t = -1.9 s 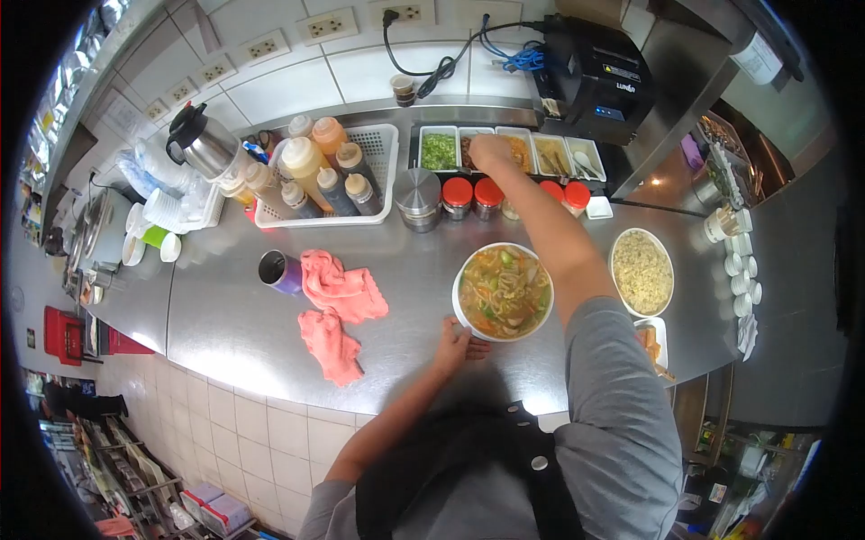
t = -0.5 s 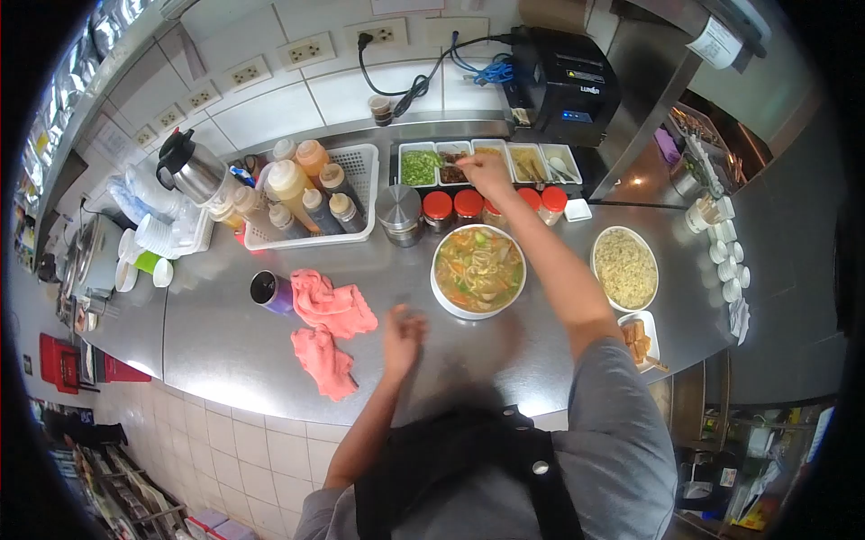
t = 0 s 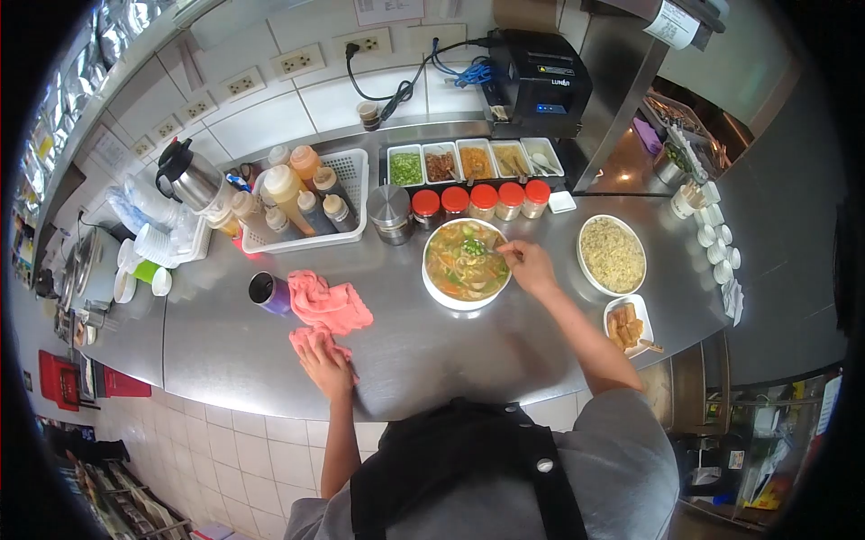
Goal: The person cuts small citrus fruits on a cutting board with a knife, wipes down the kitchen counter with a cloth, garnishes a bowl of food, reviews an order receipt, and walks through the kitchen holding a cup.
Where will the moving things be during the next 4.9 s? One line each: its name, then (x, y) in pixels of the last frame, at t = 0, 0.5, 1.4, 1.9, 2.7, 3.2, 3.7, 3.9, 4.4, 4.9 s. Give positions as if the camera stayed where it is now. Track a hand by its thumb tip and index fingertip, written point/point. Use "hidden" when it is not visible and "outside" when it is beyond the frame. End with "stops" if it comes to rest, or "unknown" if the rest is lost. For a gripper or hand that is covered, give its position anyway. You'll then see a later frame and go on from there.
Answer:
small metal spoon: (487, 248) (497, 235) (487, 246) (453, 176) (440, 175) (449, 173) (451, 169) (451, 168) (453, 164) (473, 208)
right hand: (508, 249)/(502, 246) (523, 237)/(515, 234) (508, 248)/(502, 242) (478, 186)/(473, 178) (454, 164)/(457, 161) (449, 166)/(460, 163) (456, 148)/(457, 145) (452, 151)/(452, 150) (467, 156)/(468, 160) (498, 204)/(493, 201)

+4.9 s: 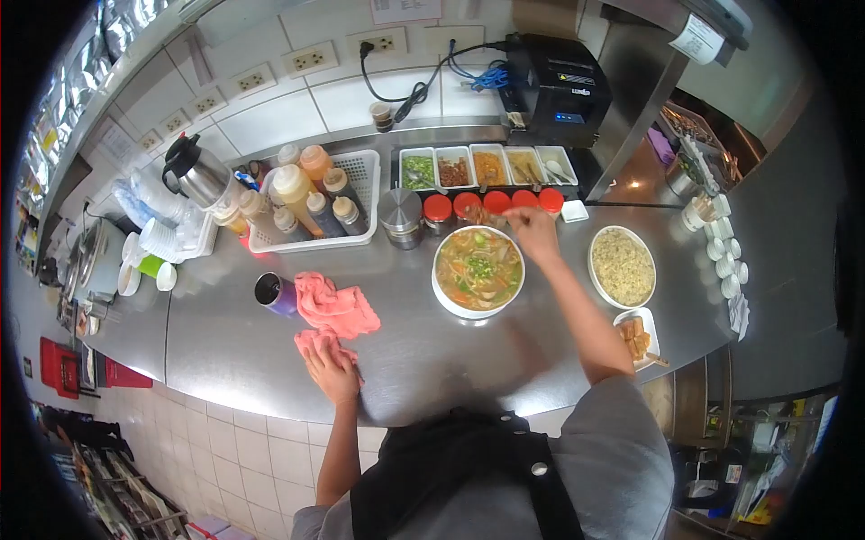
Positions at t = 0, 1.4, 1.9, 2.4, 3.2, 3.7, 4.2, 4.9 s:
white bowl of fried rice: (623, 266) (623, 266) (623, 266) (623, 266) (623, 266) (620, 268) (617, 268) (660, 235)
square white dish of spring rolls: (637, 337) (637, 337) (637, 337) (638, 341) (690, 305) (658, 176) (656, 140) (660, 137)
left hand: (340, 351)/(325, 335) (345, 351)/(329, 335) (450, 321)/(449, 314) (568, 358)/(568, 351) (612, 322)/(600, 314) (624, 298)/(598, 291) (617, 300)/(594, 291) (652, 293)/(644, 266)
right hand: (512, 213)/(507, 210) (524, 331)/(518, 324) (624, 380)/(617, 375) (625, 365)/(616, 361) (692, 322)/(684, 329) (655, 187)/(649, 191) (645, 151)/(637, 155) (680, 257)/(673, 254)

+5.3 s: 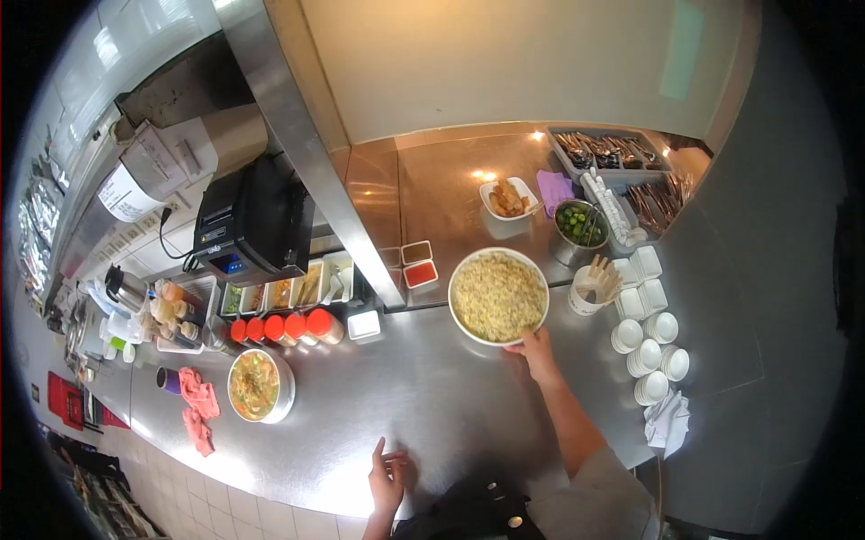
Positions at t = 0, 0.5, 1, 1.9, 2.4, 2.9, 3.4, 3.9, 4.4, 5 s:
white bowl of noodle soup: (257, 385) (257, 385) (257, 385) (257, 386) (255, 389) (270, 391) (338, 405) (484, 372) (507, 292) (501, 263)
white bowl of fried rice: (499, 296) (475, 240) (461, 208) stops
left hand: (396, 457)/(382, 436) (404, 461)/(397, 438) (351, 437)/(346, 425) (283, 413)/(274, 415) (228, 407)/(236, 394) (247, 411)/(255, 400) (292, 423)/(304, 407) (436, 381)/(442, 364) (463, 294)/(466, 284) (427, 349)/(434, 345)
right hand: (522, 322)/(519, 316) (490, 259)/(487, 258) (467, 243)/(467, 236) (386, 435)/(381, 431) (278, 368)/(288, 357) (288, 368)/(293, 366) (376, 384)/(378, 373) (533, 362)/(525, 352) (551, 285)/(541, 282) (539, 304)/(533, 299)

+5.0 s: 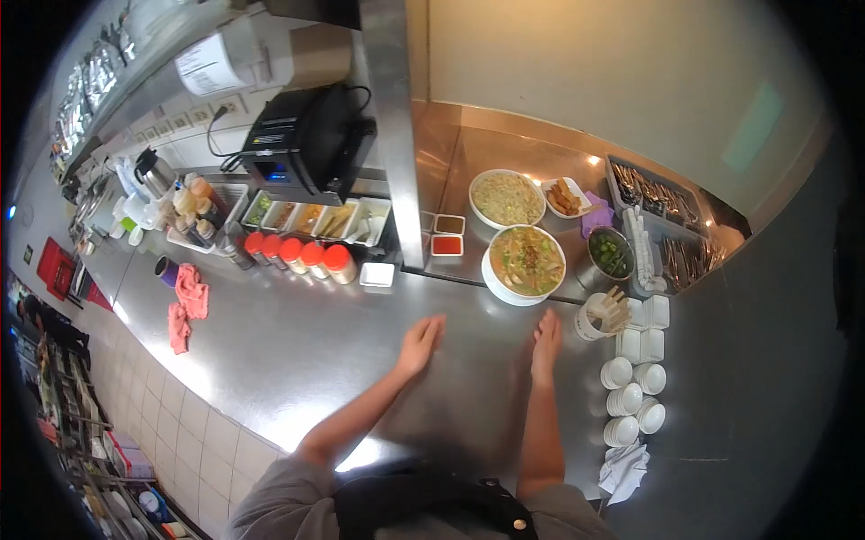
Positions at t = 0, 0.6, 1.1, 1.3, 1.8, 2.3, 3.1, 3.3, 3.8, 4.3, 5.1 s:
white paper order receipt: (207, 66) (207, 66) (270, 152) (418, 383) (413, 418) (415, 416) (404, 405) stops
large pink cloth: (192, 292) (192, 292) (192, 292) (192, 292) (192, 292) (192, 292) (192, 292) (191, 293) (254, 349) (315, 408) (275, 384)
left hand: (433, 321)/(440, 320) (232, 300)/(235, 297) (267, 178)/(261, 163) (392, 380)/(399, 367) (400, 430)/(406, 418) (403, 432)/(405, 417) (250, 336)/(238, 322) (217, 319)/(200, 302) (286, 388)/(288, 390) (317, 412)/(287, 383) (289, 391)/(280, 365)
right hand: (550, 316)/(545, 310) (519, 405)/(514, 393) (471, 472)/(467, 465) (496, 469)/(491, 462) (433, 437)/(428, 425) (439, 431)/(432, 419) (451, 413)/(447, 399) (452, 411)/(450, 400) (305, 370)/(300, 359) (295, 386)/(286, 376) (406, 430)/(403, 424)

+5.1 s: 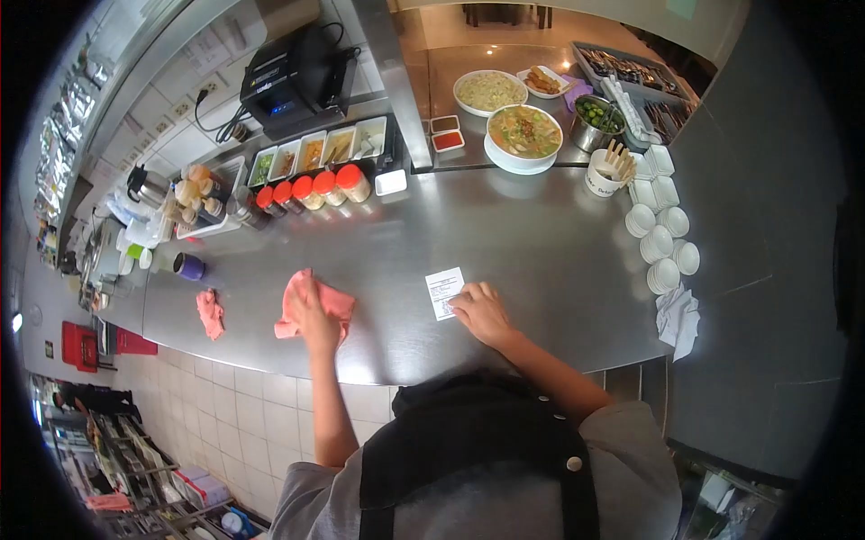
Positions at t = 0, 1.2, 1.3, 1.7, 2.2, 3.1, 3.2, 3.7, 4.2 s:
white paper order receipt: (447, 293) (450, 292) (450, 292) (452, 292) (450, 292) (451, 292) (451, 292) (447, 294) (248, 81)
left hand: (330, 305)/(315, 277) (443, 312)/(435, 291) unknown
right hand: (455, 309)/(450, 304) (468, 298)/(456, 291) (464, 301)/(452, 294) (480, 289)/(474, 284) (478, 298)/(468, 292) (465, 320)/(453, 310) (468, 320)/(458, 310) (459, 289)/(461, 283) (452, 287)/(455, 262)

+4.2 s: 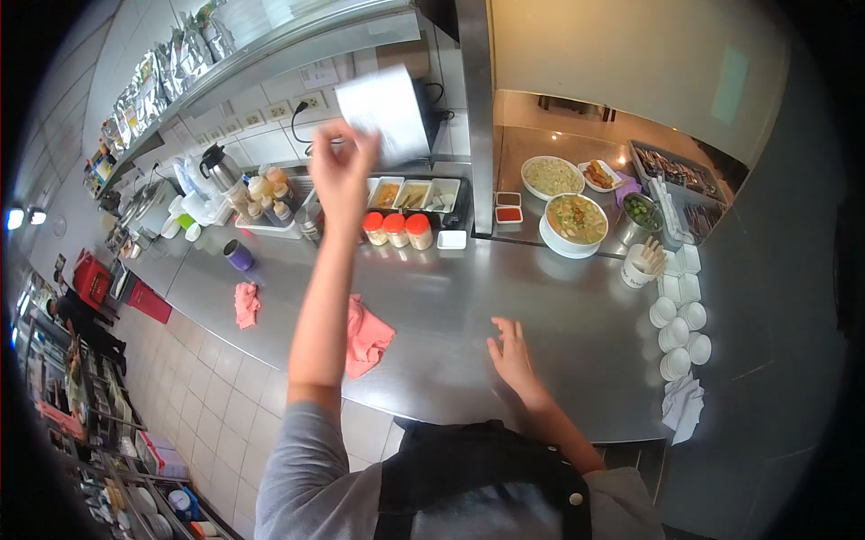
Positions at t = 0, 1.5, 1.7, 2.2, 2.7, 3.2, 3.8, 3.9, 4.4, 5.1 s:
white paper order receipt: (384, 116) (372, 43) stops
large pink cloth: (365, 336) (365, 336) (360, 331) (500, 376) (482, 376) (482, 384) (471, 333) (474, 360) (476, 347) (476, 353)
left hand: (378, 138)/(362, 134) (401, 186)/(393, 152) (364, 309)/(347, 293) (458, 381)/(457, 369) (449, 358)/(446, 341) (460, 357)/(459, 347) (402, 370)/(403, 361) (409, 404)/(410, 395) (430, 344)/(424, 320) (441, 345)/(433, 325)
right hand: (490, 339)/(498, 318) (499, 362)/(501, 344) (516, 364)/(516, 349) (484, 355)/(482, 335) (471, 351)/(475, 325) (513, 365)/(517, 349) (556, 365)/(556, 355) (544, 399)/(545, 392) (530, 336)/(548, 324) (477, 347)/(485, 321)

